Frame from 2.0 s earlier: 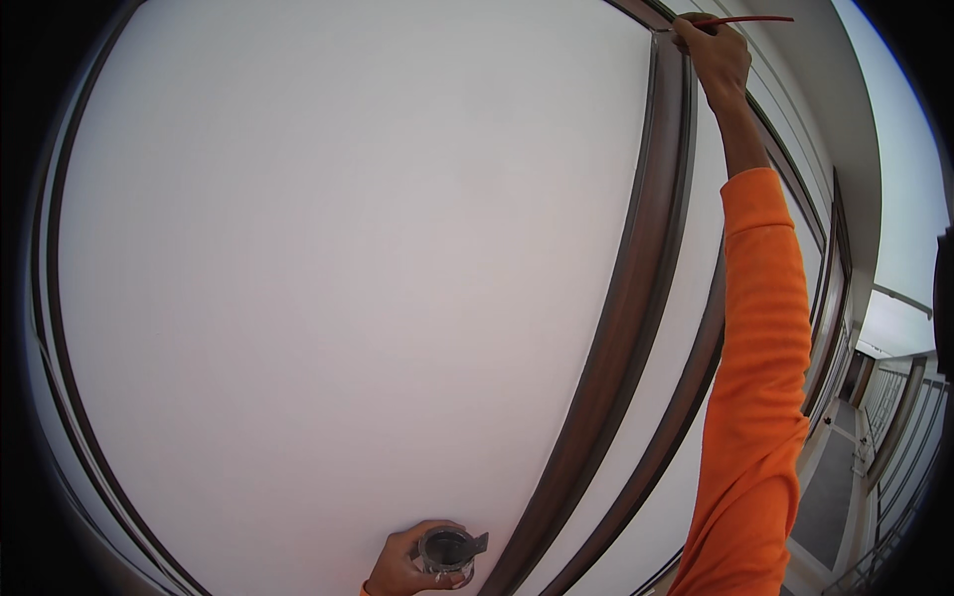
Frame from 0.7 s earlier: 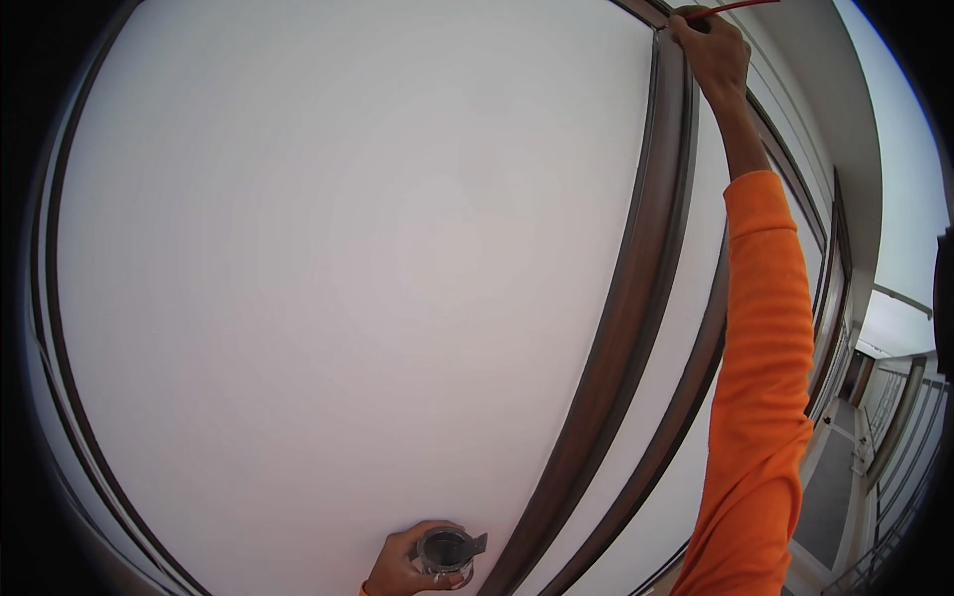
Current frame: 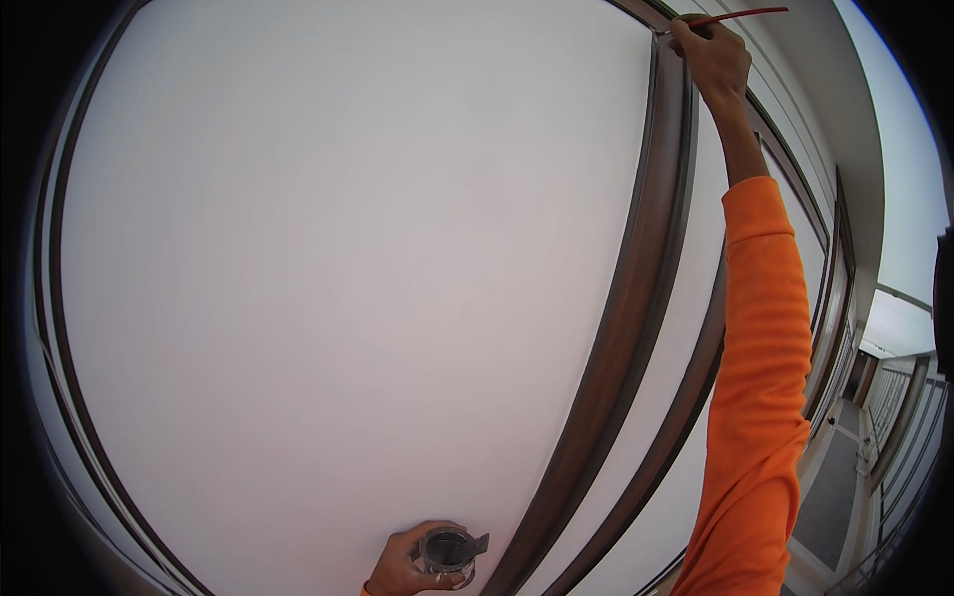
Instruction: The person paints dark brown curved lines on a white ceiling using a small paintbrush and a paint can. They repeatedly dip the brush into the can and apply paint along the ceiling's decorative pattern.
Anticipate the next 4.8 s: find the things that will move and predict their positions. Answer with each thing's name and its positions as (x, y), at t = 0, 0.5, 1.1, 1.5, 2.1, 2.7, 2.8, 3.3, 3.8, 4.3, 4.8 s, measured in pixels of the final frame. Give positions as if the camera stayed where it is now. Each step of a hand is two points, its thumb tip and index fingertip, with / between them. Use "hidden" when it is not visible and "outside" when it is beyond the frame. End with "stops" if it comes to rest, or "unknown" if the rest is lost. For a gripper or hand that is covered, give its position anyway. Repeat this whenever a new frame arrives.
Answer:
small metal paint can: (446, 553) (450, 555) (391, 568) (368, 558) (376, 584) (370, 595) outside outside outside outside outside
thin red-handled paintbrush: (721, 18) (730, 27) (713, 22) (705, 28) hidden hidden hidden (750, 397) (582, 564) outside outside
left hand: (454, 559)/(460, 529) (460, 560)/(465, 530) (405, 576)/(401, 545) (385, 567)/(369, 539) (361, 582)/(389, 565) outside/(376, 572) outside/(379, 576) outside/(399, 584) outside outside outside
right hand: (675, 23)/(683, 30) (686, 29)/(692, 37) (670, 4)/(662, 11) outside/(642, 6) (657, 3)/(649, 8) (655, 7)/(647, 12) (678, 15)/(669, 20) (734, 388)/(729, 365) (528, 585)/(532, 572) outside outside

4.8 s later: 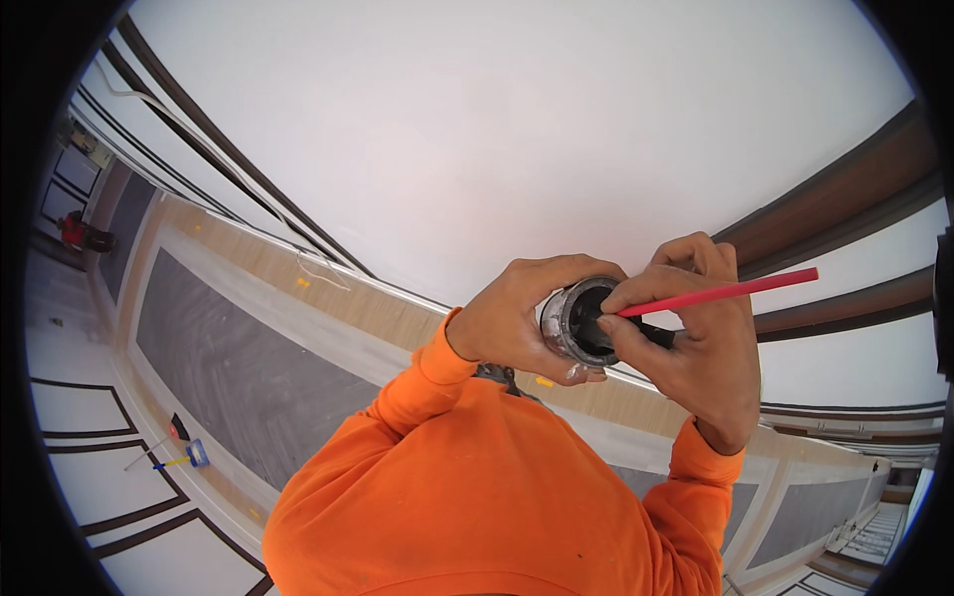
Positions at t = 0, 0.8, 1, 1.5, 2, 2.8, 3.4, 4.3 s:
small metal paint can: (586, 322) (606, 314) (602, 297) (626, 300) (571, 334) (492, 250) (478, 303) (338, 150)
thin red-handled paintbrush: (698, 297) (724, 282) (762, 258) hidden hidden hidden hidden hidden
left hand: (592, 375)/(619, 284) (597, 370)/(627, 297) (606, 350)/(628, 266) (636, 350)/(648, 273) (582, 406)/(614, 300) (510, 345)/(524, 232) (516, 382)/(505, 256) (345, 189)/(379, 107)
right hand: (622, 319)/(627, 307) (665, 311)/(671, 294) (727, 250)/(730, 248) unknown

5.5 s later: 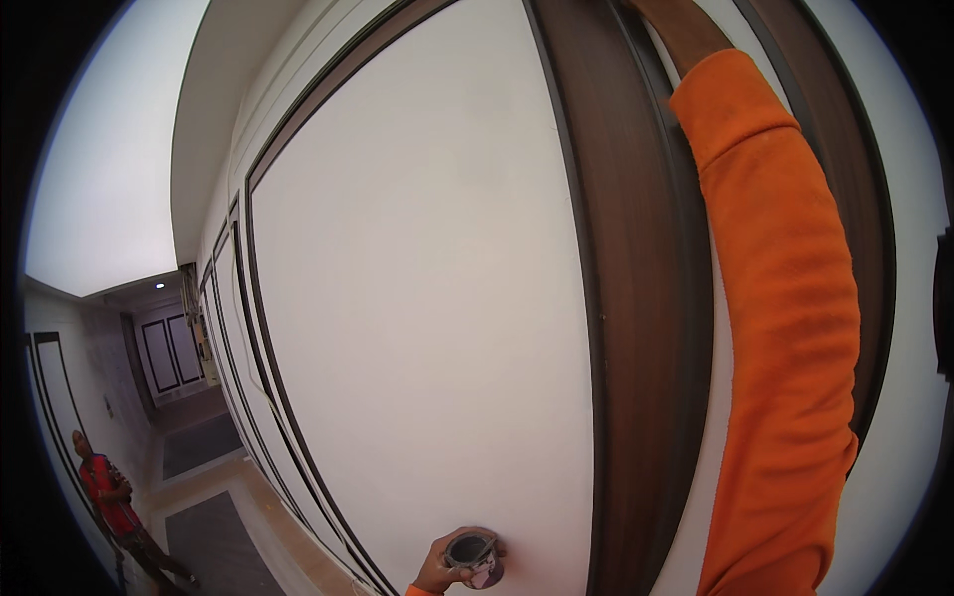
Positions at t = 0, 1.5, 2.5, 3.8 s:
small metal paint can: (473, 556) (496, 581) (495, 580) (468, 555)
left hand: (479, 578)/(493, 537) outside/(522, 569) outside/(521, 567) (455, 578)/(497, 543)

